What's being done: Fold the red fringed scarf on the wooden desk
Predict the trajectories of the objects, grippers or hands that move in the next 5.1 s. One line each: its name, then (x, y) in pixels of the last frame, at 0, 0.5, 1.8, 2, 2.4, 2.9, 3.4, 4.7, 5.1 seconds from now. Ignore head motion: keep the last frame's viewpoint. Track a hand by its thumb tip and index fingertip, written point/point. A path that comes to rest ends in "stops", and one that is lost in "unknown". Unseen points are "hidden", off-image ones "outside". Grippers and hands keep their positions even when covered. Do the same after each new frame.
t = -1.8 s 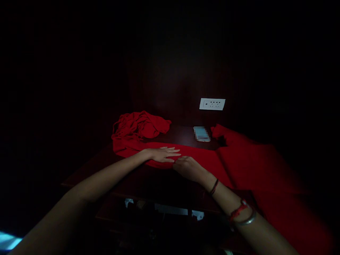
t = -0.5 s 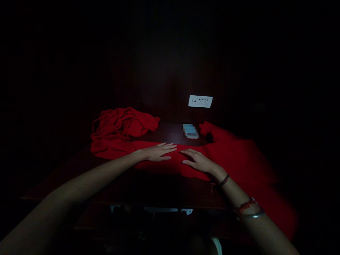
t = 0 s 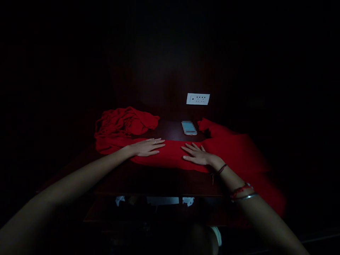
left hand: (160, 153)/(166, 145) (160, 162)/(162, 145) (157, 165)/(160, 154) (142, 161)/(147, 152) (132, 156)/(137, 155) (138, 151)/(139, 147) (140, 147)/(141, 145) (144, 148)/(147, 152) (142, 151)/(139, 150)
right hand: (182, 157)/(181, 147) (175, 149)/(175, 141) (174, 167)/(173, 155) unknown

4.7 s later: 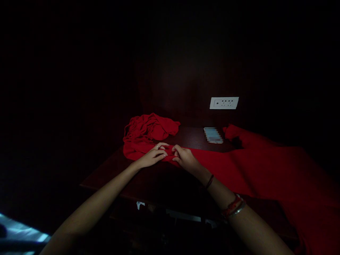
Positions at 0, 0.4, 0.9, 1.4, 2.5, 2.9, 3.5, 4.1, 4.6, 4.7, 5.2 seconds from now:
red fringed scarf: (208, 163) (208, 163) (208, 163) (209, 165) (210, 166) (210, 166) (212, 173) stops
left hand: (166, 155)/(168, 159) (164, 158)/(161, 157) (161, 157)/(160, 156) (147, 155)/(145, 156) (145, 157)/(143, 158) (139, 159)/(136, 160) (171, 173)/(178, 165) (187, 173)/(195, 165) (174, 169)/(181, 160) (176, 174)/(184, 164) (151, 165)/(159, 159)
right hand: (174, 159)/(171, 153) (174, 159)/(172, 155) (173, 156)/(172, 157) (171, 160)/(172, 161) (177, 155)/(178, 157) (173, 166)/(174, 166) (180, 191)/(177, 192) (196, 193)/(192, 178) (201, 195)/(197, 178) (203, 187)/(202, 171) unknown

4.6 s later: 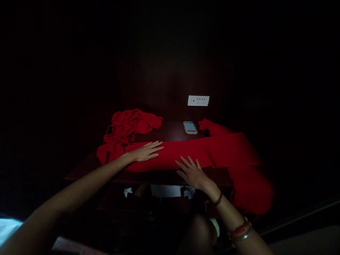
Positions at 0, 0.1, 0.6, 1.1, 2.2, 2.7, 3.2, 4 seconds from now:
red fringed scarf: (186, 153) (186, 153) (186, 153) (186, 153) (188, 153) (187, 151) (186, 145) (187, 152)
left hand: (158, 156)/(164, 148) (159, 160)/(166, 151) (137, 154)/(144, 149) (153, 147)/(154, 141) (145, 162)/(151, 152) (116, 151)/(124, 146) (109, 115)/(104, 109) (126, 150)/(123, 143)
right hand: (178, 171)/(176, 160) (180, 165)/(180, 154) unknown

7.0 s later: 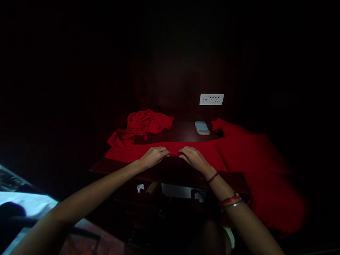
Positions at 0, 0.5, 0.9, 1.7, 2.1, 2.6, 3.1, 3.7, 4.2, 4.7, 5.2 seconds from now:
left hand: (168, 156)/(169, 155) (168, 159)/(168, 158) (167, 160)/(167, 159) (153, 161)/(158, 160) (156, 163)/(157, 160) (151, 158)/(152, 158) (146, 155)/(149, 157) (149, 157)/(149, 157) (145, 146)/(144, 148) (136, 142)/(140, 140) (144, 151)/(145, 153)
right hand: (180, 157)/(179, 154) (179, 157)/(181, 158) (178, 159)/(177, 156) (172, 164)/(171, 162) (172, 159)/(175, 160) (168, 160)/(168, 156) (161, 157)/(163, 158) (161, 155)/(163, 156) (162, 151)/(164, 152) (173, 134)/(174, 135) (175, 143)/(177, 144)

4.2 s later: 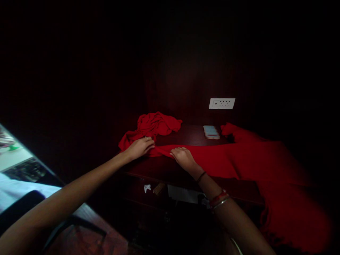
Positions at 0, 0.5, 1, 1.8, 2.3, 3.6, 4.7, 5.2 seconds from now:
red fringed scarf: (205, 159) (204, 152) (204, 155) (203, 153) (202, 150) (202, 148) (201, 146) (199, 146)
left hand: (155, 147)/(154, 148) (146, 143)/(150, 140) (154, 152)/(155, 153) (149, 139)/(148, 141) (145, 126)/(145, 125) (141, 143)/(150, 144) (129, 120)/(132, 119) (124, 111)/(124, 111)
right hand: (171, 153)/(173, 154) (183, 137)/(184, 138) (185, 146)/(186, 147) (186, 142)/(187, 144) (184, 135)/(184, 135) (198, 133)/(198, 135) stops

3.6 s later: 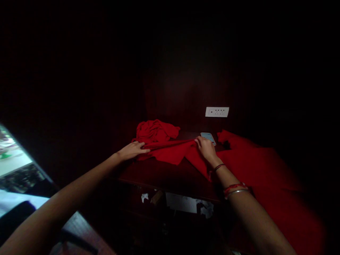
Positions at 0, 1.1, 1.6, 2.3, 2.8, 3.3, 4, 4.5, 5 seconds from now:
red fringed scarf: (199, 154) (198, 152) (196, 152) (199, 165) (198, 165) stops
left hand: (140, 149)/(149, 151) (128, 128)/(131, 126) (124, 119)/(124, 118) (148, 153)/(147, 148) (160, 158)/(160, 151) (165, 162)/(168, 156) (170, 164)/(175, 162) (173, 159)/(173, 162) (172, 150)/(172, 149)
right hand: (195, 140)/(195, 142) (194, 138)/(194, 140) (193, 140)/(193, 142) (179, 166)/(177, 162) unknown

